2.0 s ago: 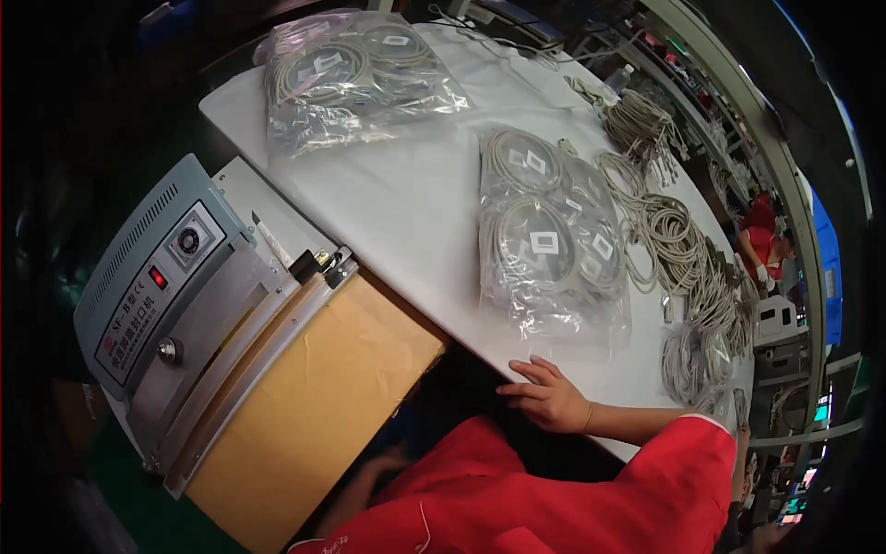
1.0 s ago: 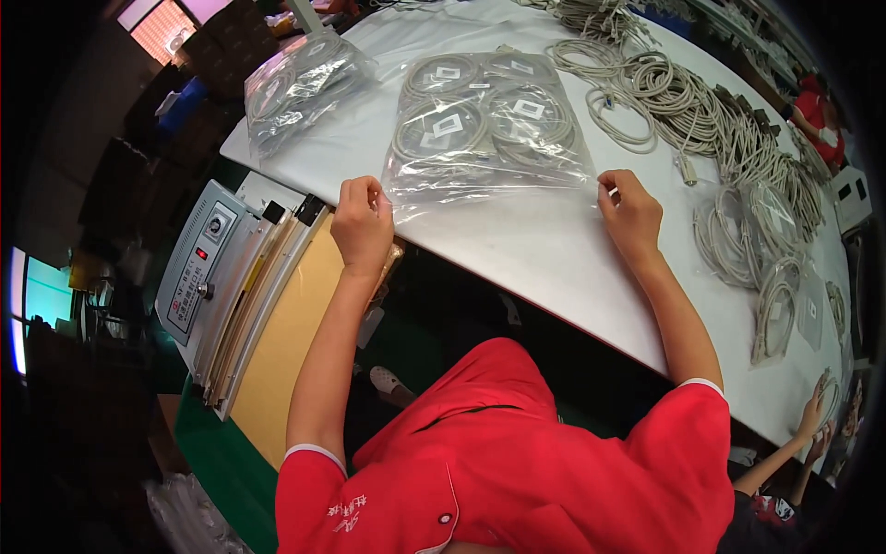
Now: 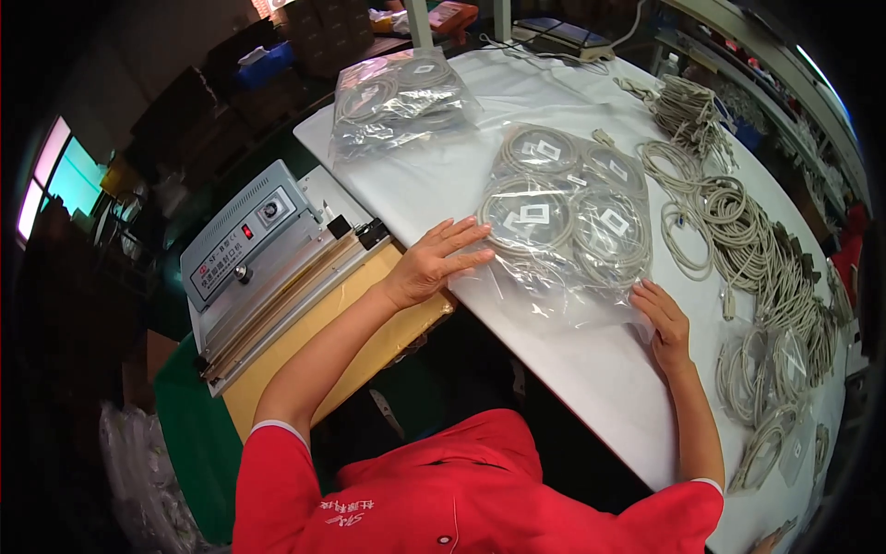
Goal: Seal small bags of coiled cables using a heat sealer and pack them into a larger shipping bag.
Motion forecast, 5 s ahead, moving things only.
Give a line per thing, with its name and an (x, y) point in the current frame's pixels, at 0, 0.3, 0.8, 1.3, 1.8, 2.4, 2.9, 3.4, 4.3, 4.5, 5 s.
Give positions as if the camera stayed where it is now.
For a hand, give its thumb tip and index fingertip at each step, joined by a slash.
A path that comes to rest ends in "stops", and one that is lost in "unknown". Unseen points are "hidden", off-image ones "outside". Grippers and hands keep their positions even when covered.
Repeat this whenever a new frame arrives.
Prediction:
clear bag of coiled cables: (568, 222) (562, 214) (270, 271) (245, 283) (246, 284) (244, 289) (253, 292) (192, 336) (383, 391) stops
left hand: (468, 270)/(492, 252) (407, 172)/(414, 164) (97, 238)/(124, 236) (117, 314)/(142, 301) (135, 313)/(152, 300) (132, 338)/(147, 321) (133, 336)/(145, 320) (60, 419)/(71, 386) (250, 353)/(262, 353) stops
right hand: (647, 312)/(640, 298) (709, 218)/(693, 216) (354, 42)/(345, 70) (328, 115)/(327, 135) (309, 127)/(297, 138) (314, 118)/(299, 132) (339, 116)/(320, 124) (408, 15)/(372, 26) (380, 242)/(380, 246) (381, 245)/(381, 248) (380, 242)/(381, 240)

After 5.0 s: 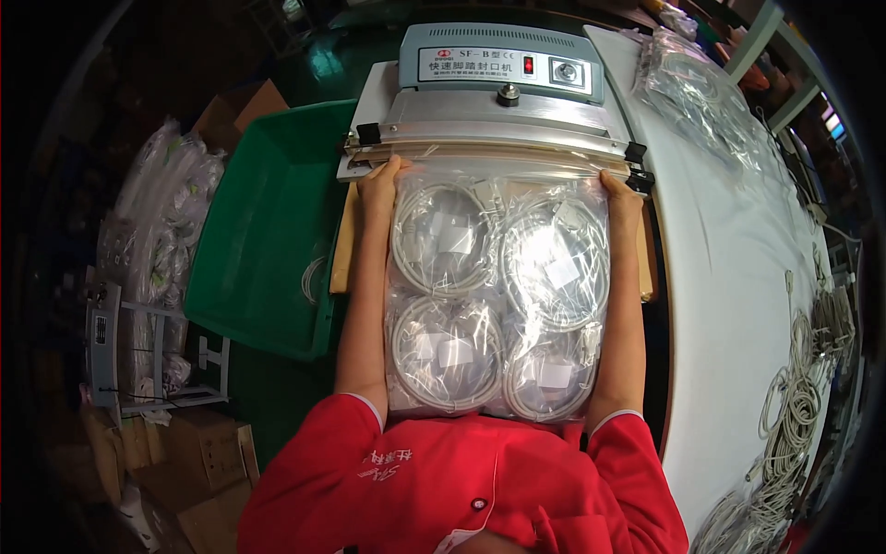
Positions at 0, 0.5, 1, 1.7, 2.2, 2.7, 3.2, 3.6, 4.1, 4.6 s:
clear bag of coiled cables: (496, 291) (497, 298) (498, 297) (500, 296) (500, 296) (500, 293) (490, 274) (753, 142) (763, 326) (763, 326)
left hand: (395, 156)/(406, 162) (391, 164)/(404, 172) (390, 162)/(405, 173) (394, 164)/(406, 171) (393, 162)/(406, 171) (393, 164)/(407, 173) (368, 137)/(383, 148) unknown
right hand: (602, 173)/(600, 172) (604, 176)/(599, 173) (604, 179)/(600, 176) (605, 181)/(601, 176) (604, 179)/(600, 177) (604, 179)/(598, 179) (627, 167)/(613, 170) unknown

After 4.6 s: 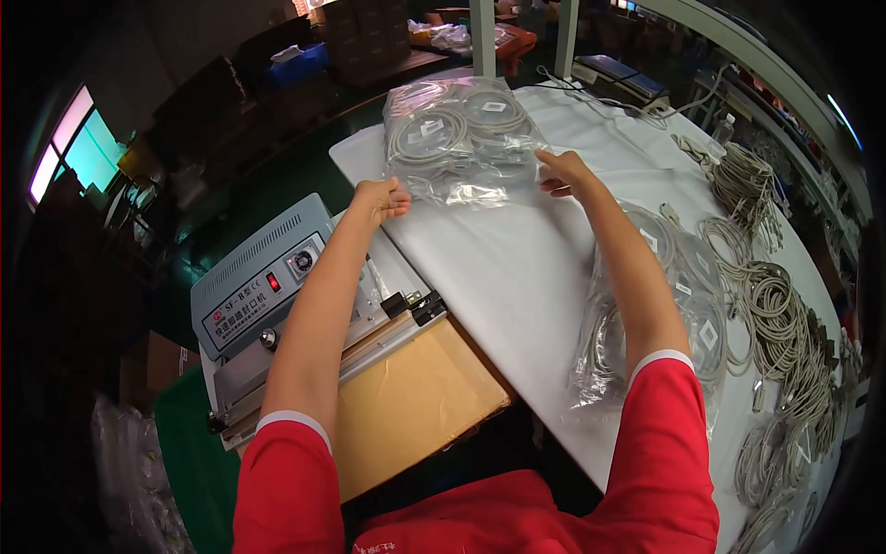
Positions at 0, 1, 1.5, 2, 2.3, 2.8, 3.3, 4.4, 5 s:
clear bag of coiled cables: (460, 136) (285, 420) (285, 400) (283, 387) (288, 382) (286, 392) (286, 392) (281, 399) (286, 420)
left hand: (396, 169)/(399, 189) (108, 410)/(125, 417) (111, 397)/(126, 404) (131, 376)/(148, 354) (128, 382)/(140, 358) (128, 400)/(135, 376) (131, 407)/(140, 385) (122, 420)/(140, 397) (125, 440)/(142, 419)
right hand: (539, 149)/(544, 170) (492, 139)/(510, 191) (391, 213)/(370, 194) (417, 208)/(377, 210) (443, 186)/(424, 186) (434, 199)/(427, 200) (445, 209)/(430, 208) (398, 237)/(374, 230) (493, 251)/(444, 251)

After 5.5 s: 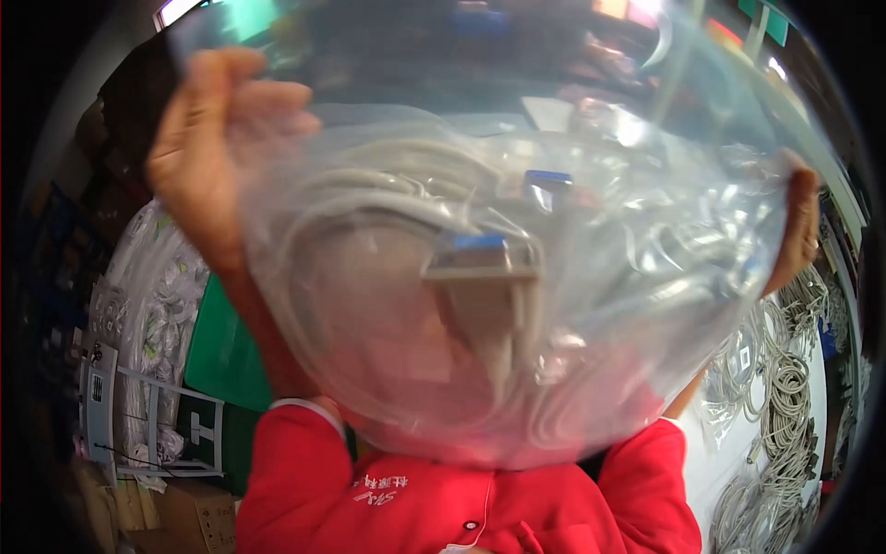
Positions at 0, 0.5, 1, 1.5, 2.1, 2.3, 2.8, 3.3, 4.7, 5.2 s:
clear bag of coiled cables: (505, 256) (474, 357) (471, 361) (471, 362) (472, 364) (472, 364) (474, 366) (476, 367) (479, 367) (470, 374)
left hand: (189, 80)/(249, 66) (377, 227)/(387, 233) (372, 238)/(382, 242) (367, 241)/(376, 240) (369, 245)/(376, 245) (368, 245)/(372, 242) (373, 246)/(376, 247) (370, 243)/(376, 243) stops
right hand: (800, 177)/(775, 154) (568, 229)/(560, 231) (547, 232)/(541, 237) (552, 230)/(546, 229) (552, 234)/(547, 232) (554, 232)/(548, 229) (554, 232)/(548, 234) (557, 227)/(551, 226) (560, 232)/(554, 229) (552, 234)/(549, 233)

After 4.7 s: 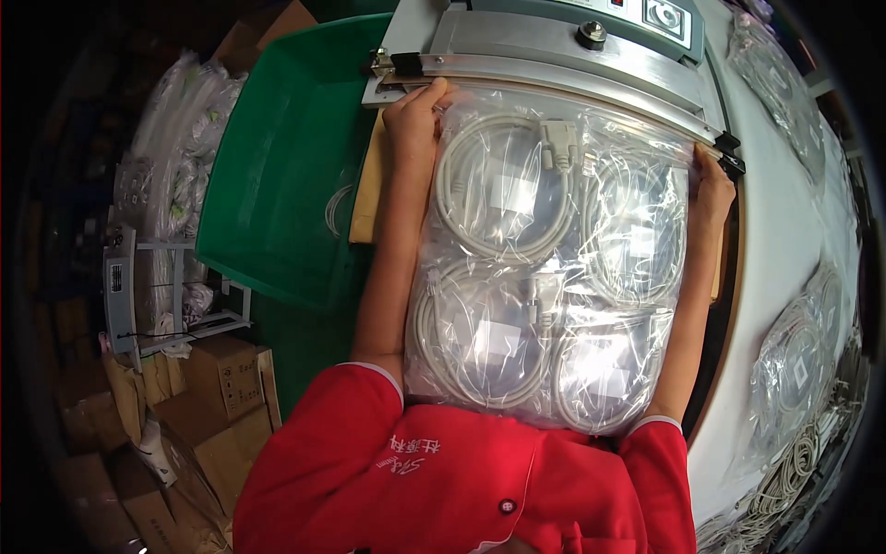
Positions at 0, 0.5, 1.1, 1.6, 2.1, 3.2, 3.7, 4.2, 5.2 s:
clear bag of coiled cables: (551, 266) (543, 271) (548, 267) (549, 266) (551, 265) hidden (814, 367) (827, 345) (827, 345)

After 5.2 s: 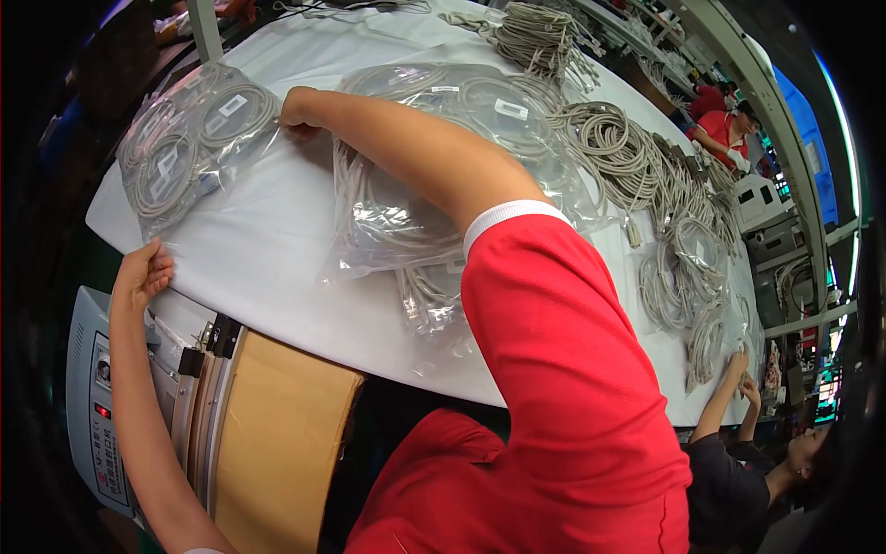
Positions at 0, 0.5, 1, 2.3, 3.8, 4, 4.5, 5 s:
clear bag of coiled cables: (198, 145) (155, 85) (94, 456) (154, 515) (172, 514) (172, 519) (184, 535) outside

